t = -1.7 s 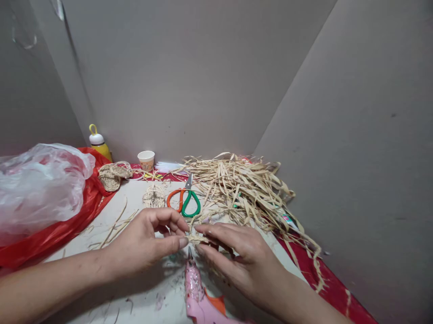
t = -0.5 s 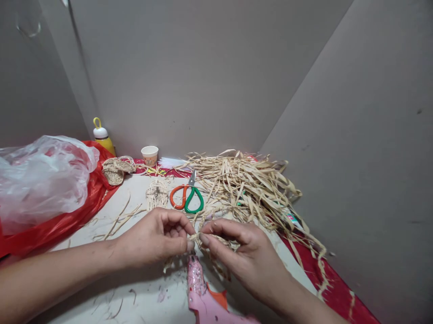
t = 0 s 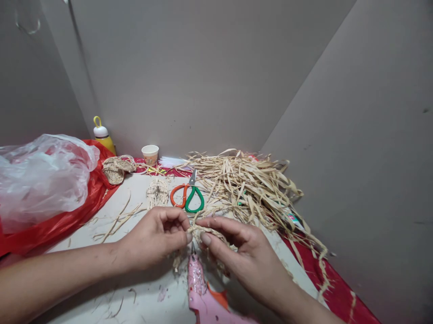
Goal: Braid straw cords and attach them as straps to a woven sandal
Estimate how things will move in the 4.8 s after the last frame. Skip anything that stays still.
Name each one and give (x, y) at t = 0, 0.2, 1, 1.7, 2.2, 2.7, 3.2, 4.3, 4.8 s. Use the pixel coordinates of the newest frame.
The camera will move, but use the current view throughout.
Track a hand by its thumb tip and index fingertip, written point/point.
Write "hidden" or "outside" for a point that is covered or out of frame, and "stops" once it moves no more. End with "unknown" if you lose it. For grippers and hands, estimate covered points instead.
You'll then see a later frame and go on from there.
braided straw cord: (196, 232) (196, 229) (196, 231) (198, 225) (200, 223) (202, 221) (199, 220) (200, 218) (194, 228)
left hand: (199, 238)/(190, 240) (196, 227)/(189, 229) (196, 218)/(185, 218) (191, 212)/(185, 209) (187, 210)/(183, 216) (187, 208)/(180, 212) (185, 206)/(179, 210) (150, 188)/(142, 191) (156, 184)/(149, 182)
right hand: (203, 235)/(194, 229) (206, 228)/(191, 219) (207, 231)/(196, 225) (204, 235)/(198, 222) (206, 231)/(199, 219) (212, 229)/(203, 212) (211, 229)/(202, 220) (207, 218)/(205, 212) (197, 231)/(188, 224)

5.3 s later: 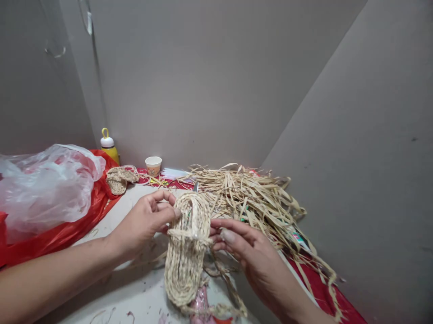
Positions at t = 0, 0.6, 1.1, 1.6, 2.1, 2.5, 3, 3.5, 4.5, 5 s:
braided straw cord: (227, 288) (233, 308) hidden hidden hidden hidden outside hidden hidden hidden
woven straw sandal with straps: (187, 248) (206, 276) (232, 301) hidden hidden hidden hidden hidden hidden hidden
left hand: (182, 213)/(175, 208) (201, 250)/(194, 232) (203, 257)/(207, 234) (227, 278)/(227, 237) (236, 301)/(237, 250) (222, 274)/(222, 244) outside/(224, 265) outside/(220, 266) outside/(213, 261) outside/(209, 264)
right hand: (222, 229)/(211, 222) (214, 264)/(193, 243) (215, 280)/(194, 238) (234, 291)/(224, 239) outside/(230, 241) (270, 295)/(244, 227) (256, 294)/(230, 234) (248, 298)/(218, 227) (258, 305)/(220, 221) (256, 304)/(224, 221)

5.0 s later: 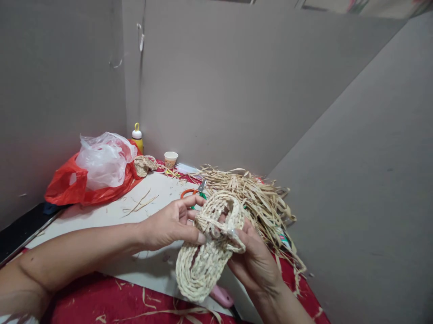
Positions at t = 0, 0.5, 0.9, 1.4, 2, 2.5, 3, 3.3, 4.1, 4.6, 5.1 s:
braided straw cord: hidden hidden hidden hidden hidden hidden hidden (212, 239) (205, 238) (199, 247) (195, 251)
woven straw sandal with straps: (209, 246) (208, 243) (207, 240) (200, 237) (200, 241) (202, 240) (206, 240) (191, 202) (186, 198) (177, 195) (172, 189)
left hand: (210, 244)/(205, 211) (208, 241)/(206, 209) (207, 242)/(208, 210) (207, 236)/(205, 208) (206, 234)/(205, 206) (206, 233)/(205, 207) (208, 236)/(209, 209) (192, 201)/(195, 192) (190, 199)/(192, 191) (180, 194)/(182, 189) (171, 190)/(176, 184)
right hand: (225, 228)/(220, 198) (228, 227)/(221, 197) (228, 227)/(221, 199) (218, 230)/(214, 200) (219, 230)/(214, 199) (219, 224)/(217, 197) (216, 222)/(216, 200) (226, 207)/(225, 204) (211, 226)/(211, 231) (207, 268)/(208, 258) (207, 294)/(212, 271)

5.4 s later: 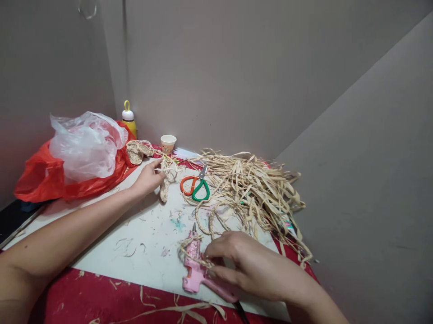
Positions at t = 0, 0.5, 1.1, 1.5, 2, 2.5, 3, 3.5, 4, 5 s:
braided straw cord: (198, 252) (203, 226) (197, 235) (202, 231) (213, 215) (211, 226) (207, 229) (209, 230) (207, 232) (205, 222)
woven straw sandal with straps: (166, 180) (156, 182) stops
left hand: (165, 177)/(169, 163) (194, 183)/(191, 200) (208, 209)/(208, 207) (213, 211)/(219, 210) (207, 214)/(206, 211) (202, 222)/(212, 229) (207, 228)/(211, 217) (212, 221)/(205, 222) (213, 221)/(206, 215) (209, 213)/(200, 218)
right hand: (211, 269)/(222, 283) (223, 240)/(215, 245) (206, 225)/(205, 222) (206, 221)/(204, 223) (234, 207)/(232, 203) (217, 229)/(211, 226) (213, 235)/(214, 240) (214, 236)/(212, 236) (210, 227)/(215, 229) (211, 214)/(209, 219)

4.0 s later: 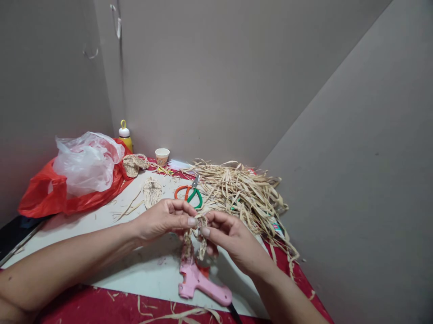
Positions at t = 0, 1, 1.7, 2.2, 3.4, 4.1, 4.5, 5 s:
braided straw cord: (197, 234) (196, 226) (197, 225) (198, 227) (197, 224) stops
left hand: (200, 223)/(196, 220) (197, 216)/(192, 223) (199, 221)/(194, 229) (200, 222)/(194, 235) (200, 228)/(199, 237) (149, 178)/(144, 181) (141, 168)/(138, 167) (142, 161)/(141, 160)
right hand: (198, 229)/(204, 231) (200, 219)/(199, 223) (208, 210)/(207, 211) (207, 209)/(207, 209) (198, 213)/(197, 219) (200, 210)/(207, 223) (195, 213)/(200, 225) (197, 212)/(200, 224)

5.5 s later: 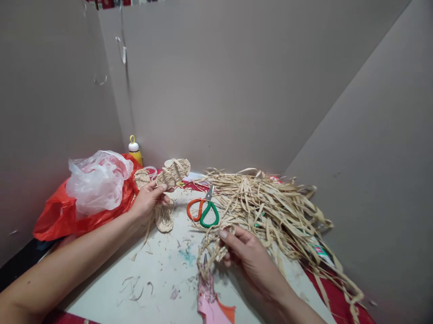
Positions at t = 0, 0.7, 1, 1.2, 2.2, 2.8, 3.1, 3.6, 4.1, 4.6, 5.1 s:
braided straw cord: (212, 248) (210, 250) (211, 247) (213, 245) (285, 239) (284, 248) (280, 251) (281, 271) (274, 264) (269, 258) (270, 243)
woven straw sandal with straps: (164, 215) (164, 215) (166, 214) (169, 207) (285, 276) (257, 269) (237, 266) (203, 261) (196, 259) (205, 259) (213, 262)
woven straw sole: (172, 174) (149, 176) stops
left hand: (169, 186)/(166, 187) (162, 197)/(155, 197) (165, 191)/(163, 192) (169, 191)/(164, 189) (235, 215)/(229, 210) (245, 234)/(233, 219) (239, 220)/(225, 224) (234, 221)/(223, 230) (231, 222)/(221, 230) (232, 229)/(224, 235) (233, 245)/(230, 234)
right hand: (218, 230)/(225, 242) (217, 230)/(224, 242) (220, 226)/(225, 238) (224, 224)/(228, 235) (262, 236)/(256, 236) (252, 236)/(250, 233) (245, 239)/(241, 241) (243, 253)/(238, 247) unknown

